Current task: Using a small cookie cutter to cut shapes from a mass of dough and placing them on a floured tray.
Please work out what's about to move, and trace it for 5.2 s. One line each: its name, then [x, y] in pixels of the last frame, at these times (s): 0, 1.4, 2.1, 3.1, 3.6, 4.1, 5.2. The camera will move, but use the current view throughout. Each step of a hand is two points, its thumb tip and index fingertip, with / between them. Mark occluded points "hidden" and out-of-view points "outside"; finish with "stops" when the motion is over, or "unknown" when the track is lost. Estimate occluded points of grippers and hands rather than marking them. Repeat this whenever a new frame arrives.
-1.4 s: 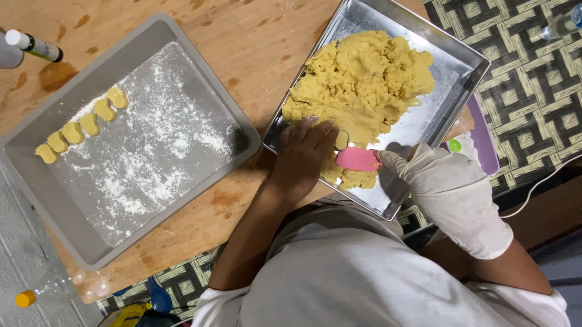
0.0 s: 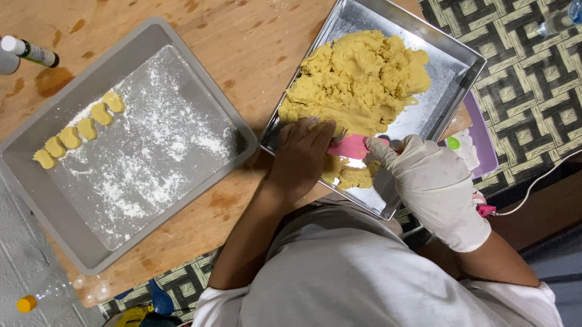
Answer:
pink spatula: [355, 147] [367, 138] [370, 111] [353, 141] [351, 113] [359, 106] [370, 87]
small metal cookie cutter: [335, 136] [331, 123] [308, 108] [331, 115] [327, 116] [332, 122] [325, 130]
cut-out piece of yellow dough: [336, 134] [332, 123] [308, 108] [331, 114] [327, 116] [333, 122] [327, 130]
left hand: [324, 145]/[334, 126] [343, 140]/[331, 98] [307, 116]/[313, 88] [328, 131]/[326, 104] [332, 129]/[327, 105] [338, 139]/[319, 103] [326, 146]/[323, 115]
right hand: [371, 151]/[411, 166] [414, 151]/[385, 128] [399, 129]/[390, 97] [351, 147]/[342, 120] [367, 140]/[363, 118] [379, 125]/[380, 123] [387, 106]/[371, 91]

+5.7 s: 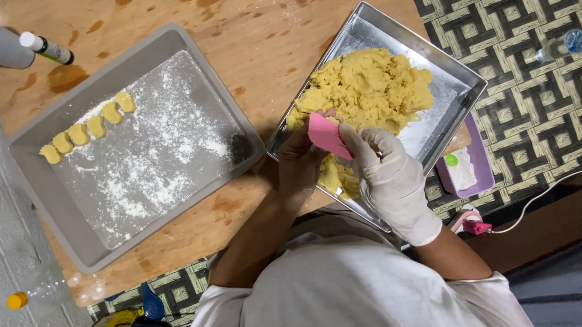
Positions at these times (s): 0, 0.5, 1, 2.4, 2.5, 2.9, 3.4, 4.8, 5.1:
pink spatula: [331, 137] [337, 129] [320, 150] [330, 142] [326, 157] [324, 149] [375, 127] [402, 148] [401, 149]
small metal cookie cutter: [331, 122] [331, 124] [331, 126] [334, 121] [328, 124] [330, 121] [332, 126] [351, 147] [348, 157]
cut-out piece of yellow dough: [332, 122] [331, 124] [331, 126] [335, 120] [328, 124] [331, 121] hidden [354, 146] [355, 157]
left hand: [328, 142]/[324, 116] [333, 149]/[332, 123] [324, 156]/[322, 125] [265, 141]/[316, 116] [263, 140]/[314, 114] [264, 138]/[314, 116] [320, 135]/[322, 113] [345, 163]/[332, 123] [351, 175]/[340, 133]
right hand: [353, 149]/[346, 130] [353, 121]/[366, 156] [337, 150]/[347, 161] [350, 130]/[346, 151] [349, 131]/[346, 150] [350, 136]/[347, 145] [379, 143]/[373, 115] [359, 165]/[375, 124] [347, 164]/[351, 143]

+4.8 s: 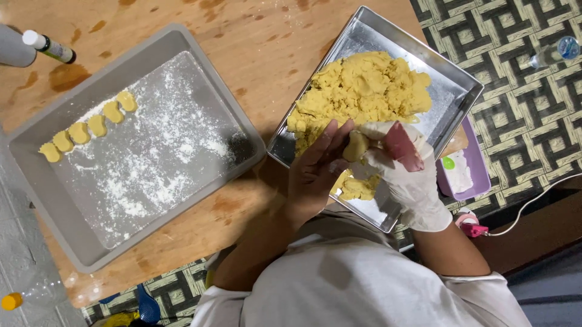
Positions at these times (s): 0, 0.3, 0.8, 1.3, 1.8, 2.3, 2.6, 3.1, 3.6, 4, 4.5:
pink spatula: [403, 148] [399, 149] [375, 136] [342, 134] stops
small metal cookie cutter: [352, 147] [350, 158] [309, 161] [151, 132] [131, 85] [146, 90] [145, 90] stops
cut-out piece of yellow dough: [356, 146] [356, 157] [319, 153] [154, 130] [133, 82] [150, 86] [150, 88] [148, 92] [145, 91] stops
left hand: [346, 163]/[333, 123] [353, 175]/[342, 133] [322, 171]/[313, 121] [165, 155]/[144, 103] [145, 96]/[124, 58] [165, 101]/[130, 52] [164, 99]/[123, 50] [162, 102]/[114, 46] [157, 103]/[115, 43] [158, 102]/[113, 41] [157, 103]/[109, 41]
right hand: [359, 166]/[376, 125] [348, 164]/[352, 143] [389, 144]/[392, 122] unknown

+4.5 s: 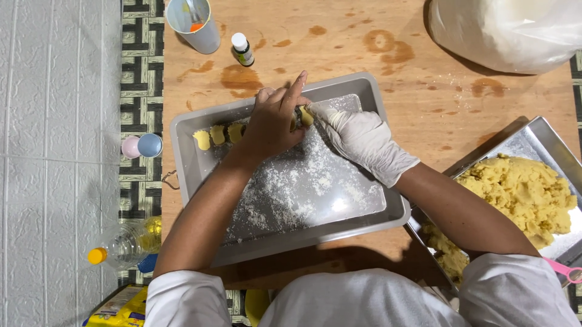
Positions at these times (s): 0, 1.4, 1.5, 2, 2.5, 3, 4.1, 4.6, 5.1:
pink spatula: [557, 267] [557, 267] [557, 267] [557, 267] [557, 267] [557, 267] [502, 255] [516, 253] [555, 297]
small metal cookie cutter: [301, 116] [304, 116] [304, 116] [302, 121] [302, 123] [302, 117] [438, 234] [438, 227] [436, 225]
cut-out piece of yellow dough: [306, 116] [307, 114] [306, 114] [303, 121] [303, 125] [306, 130] stops
left hand: [302, 128]/[306, 71] [297, 125]/[311, 88] [297, 125]/[311, 88] [296, 128]/[311, 90] [299, 128]/[314, 89] [297, 125]/[309, 81] [435, 245]/[439, 212] [433, 232]/[445, 206] [428, 230]/[445, 209]
right hand: [325, 127]/[311, 111] [323, 135]/[306, 117] [322, 135]/[304, 118] [325, 135]/[308, 116] [322, 139]/[307, 122] [339, 126]/[321, 112] [504, 254]/[505, 244] [542, 265]/[541, 251] [557, 287]/outside

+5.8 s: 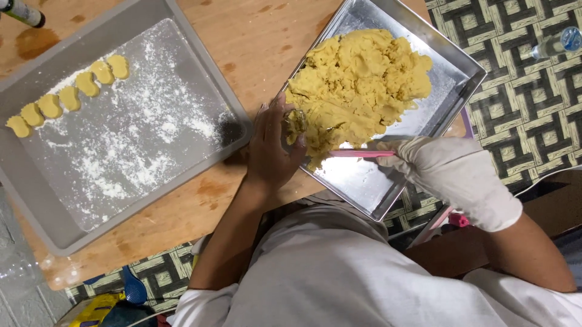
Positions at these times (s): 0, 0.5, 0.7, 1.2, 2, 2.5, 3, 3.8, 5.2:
pink spatula: [364, 153] [353, 138] [346, 137] [339, 147] [359, 153] [347, 148] [345, 135] [335, 126] [335, 139]
small metal cookie cutter: [295, 124] [296, 122] [295, 123] [293, 123] [297, 122] [298, 114] [290, 82] stops
left hand: [300, 134]/[285, 99] [301, 131]/[274, 96] [301, 133]/[283, 103] [304, 135]/[280, 96] [304, 132]/[287, 97] [306, 125]/[282, 90] [295, 93]/[261, 44] stops
right hand: [392, 155]/[382, 151] [410, 154]/[374, 130] [368, 162]/[363, 131] [360, 175]/[337, 144] [380, 181]/[361, 149] [356, 177]/[347, 137] [350, 165]/[338, 128] [340, 147]/[325, 115] [362, 147]/[335, 132]

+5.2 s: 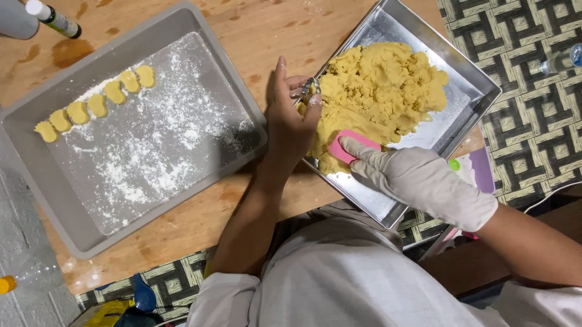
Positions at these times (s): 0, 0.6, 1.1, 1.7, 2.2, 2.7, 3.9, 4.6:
pink spatula: [353, 147] [359, 153] [334, 152] [339, 143] [339, 145] [360, 148] [388, 117] [375, 119]
small metal cookie cutter: [309, 90] [312, 93] [309, 97] [311, 100] [313, 97] [313, 98] [331, 142] [327, 148]
left hand: [313, 101]/[282, 59] [319, 103]/[287, 61] [320, 106]/[287, 67] [323, 108]/[293, 69] [325, 107]/[287, 66] [324, 109]/[285, 68] [356, 186]/[351, 137] [353, 189]/[352, 146]
right hand: [378, 155]/[350, 140] [360, 169]/[360, 146] [353, 160]/[344, 140] [354, 160]/[350, 147] [359, 148]/[346, 129] [370, 172]/[359, 150] [395, 150]/[404, 107] [381, 149]/[389, 107]

